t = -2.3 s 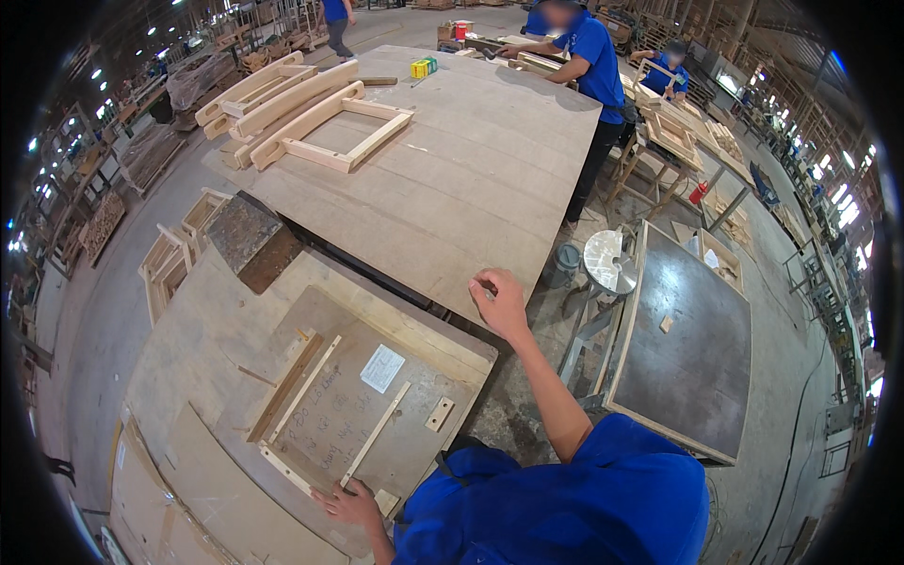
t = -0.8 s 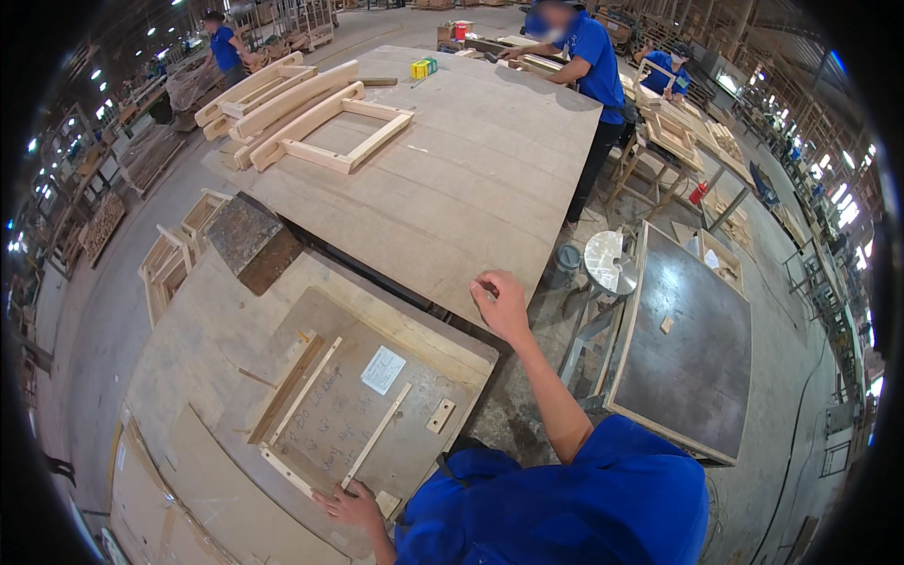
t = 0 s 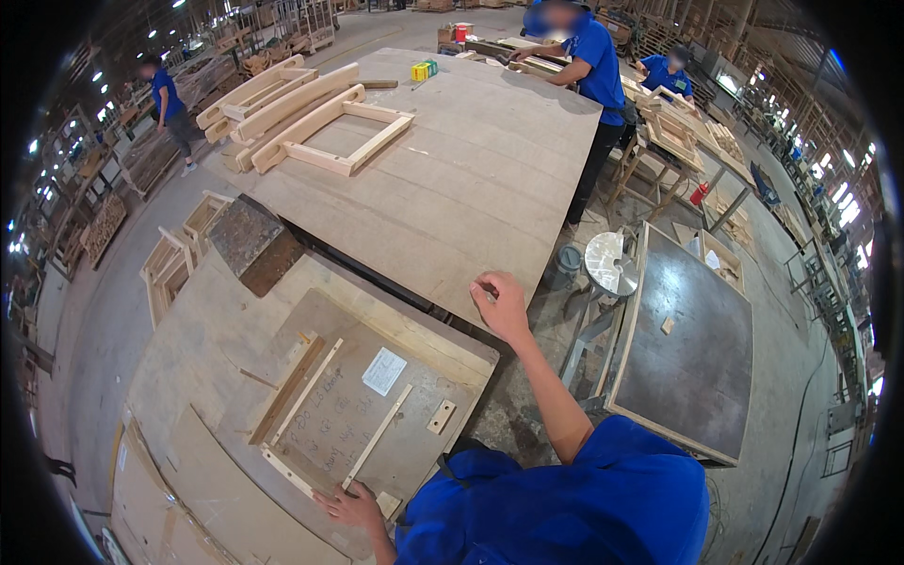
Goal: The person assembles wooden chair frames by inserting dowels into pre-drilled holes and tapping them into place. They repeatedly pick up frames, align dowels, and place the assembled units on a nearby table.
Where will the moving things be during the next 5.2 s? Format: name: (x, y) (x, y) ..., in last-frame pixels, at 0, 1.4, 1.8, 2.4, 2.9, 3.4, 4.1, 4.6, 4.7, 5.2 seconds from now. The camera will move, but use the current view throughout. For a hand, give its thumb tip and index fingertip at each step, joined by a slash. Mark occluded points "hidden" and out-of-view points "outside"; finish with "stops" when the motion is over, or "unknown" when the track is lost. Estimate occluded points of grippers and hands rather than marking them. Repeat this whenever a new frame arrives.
right hand: (476, 287)/(480, 287) (475, 286)/(480, 286) (475, 286)/(480, 286) (476, 286)/(481, 286) (475, 287)/(480, 286) (477, 285)/(483, 286) (484, 278)/(493, 267) stops

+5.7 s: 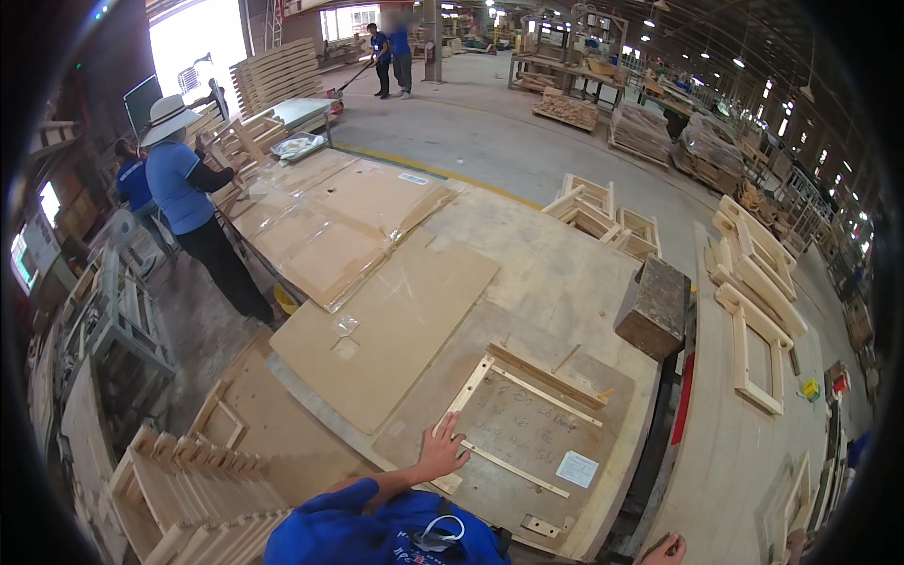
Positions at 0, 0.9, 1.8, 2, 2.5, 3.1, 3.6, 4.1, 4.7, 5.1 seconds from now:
wooden chair side frame: (791, 514) (791, 514) (749, 497) (706, 535) hidden hidden hidden outside stops
left hand: (468, 453)/(461, 438) (459, 448)/(455, 433) (461, 447)/(458, 430) (475, 458)/(475, 438) outside unknown
right hand: (673, 534)/(680, 537) (668, 532)/(671, 534) (701, 499)/(717, 506) (639, 548)/(664, 553) unknown

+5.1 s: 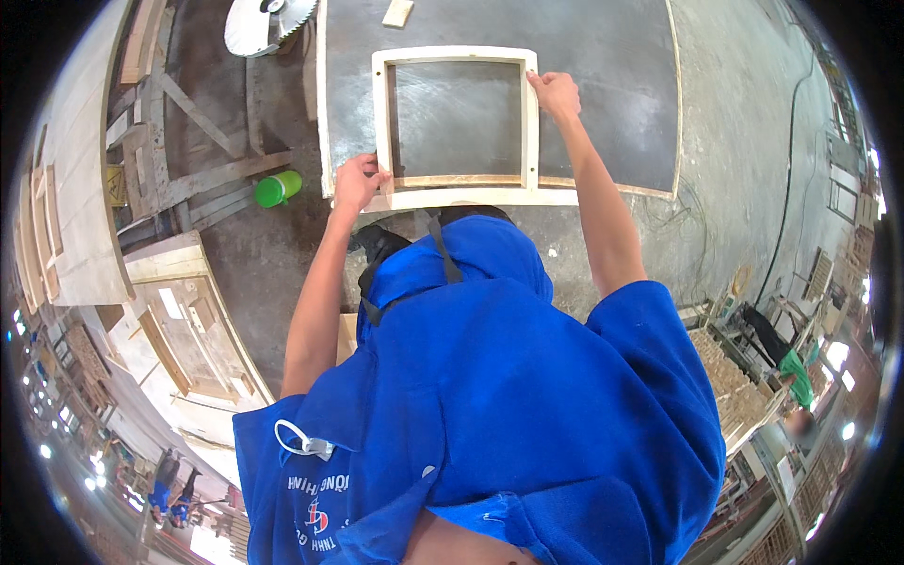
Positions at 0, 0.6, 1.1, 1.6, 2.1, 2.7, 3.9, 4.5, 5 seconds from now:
small flat wooden block: (398, 13) (398, 13) (398, 13) outside (367, 5) stops
left hand: (388, 175)/(380, 160) (388, 174)/(380, 161) (382, 155)/(370, 142) (424, 15)/(409, 4) (355, 80)/(350, 78) (404, 155)/(378, 144) (393, 185)/(380, 165) (395, 182)/(385, 141) (464, 203)/(464, 186)
right hand: (529, 73)/(540, 88) (531, 74)/(539, 90) (529, 75)/(537, 89) (527, 93)/(537, 87) (531, 80)/(543, 74) (528, 37)/(540, 44) (525, 71)/(538, 79) (527, 66)/(536, 76) (530, 213)/(529, 214)

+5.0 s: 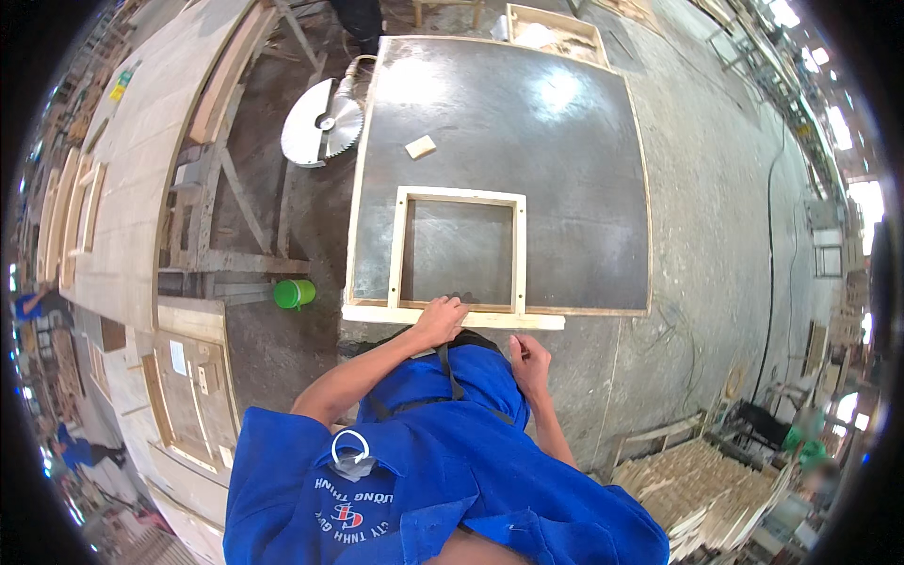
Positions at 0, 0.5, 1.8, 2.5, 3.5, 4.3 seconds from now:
wooden chair side frame: (458, 258) (328, 197) (184, 407) (196, 413) stops
thin wooden dowel stick: hidden hidden (135, 409) (135, 409) (135, 409) (117, 416)
left hand: (461, 328)/(462, 314) (267, 236)/(296, 258) (231, 481)/(232, 478) (238, 477)/(240, 476) (192, 437)/(194, 453) (191, 433)/(192, 445)
right hand: (515, 336)/(515, 337) (423, 297)/(426, 300) (181, 378)/(194, 371) (198, 385)/(204, 376) (190, 376)/(193, 362) (115, 404)/(117, 407)

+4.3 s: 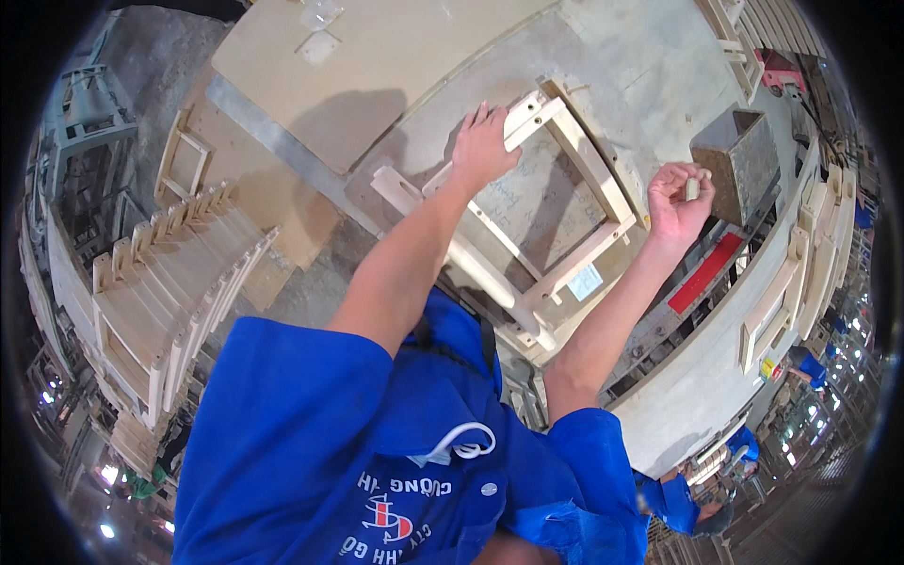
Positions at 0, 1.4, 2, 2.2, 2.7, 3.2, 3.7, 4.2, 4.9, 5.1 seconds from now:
thin wooden dowel stick: (692, 188) (539, 176) (526, 163) (528, 162) (511, 177) (589, 244) (592, 244) (608, 256) (589, 243) (575, 226)
right hand: (700, 175)/(696, 173) (521, 201)/(511, 209) (512, 173)/(499, 172) (514, 172)/(503, 173) (492, 207)/(482, 206) (576, 263)/(565, 267) (578, 274)/(574, 270) (603, 282)/(601, 286) (571, 269)/(565, 273) (555, 241)/(545, 241)

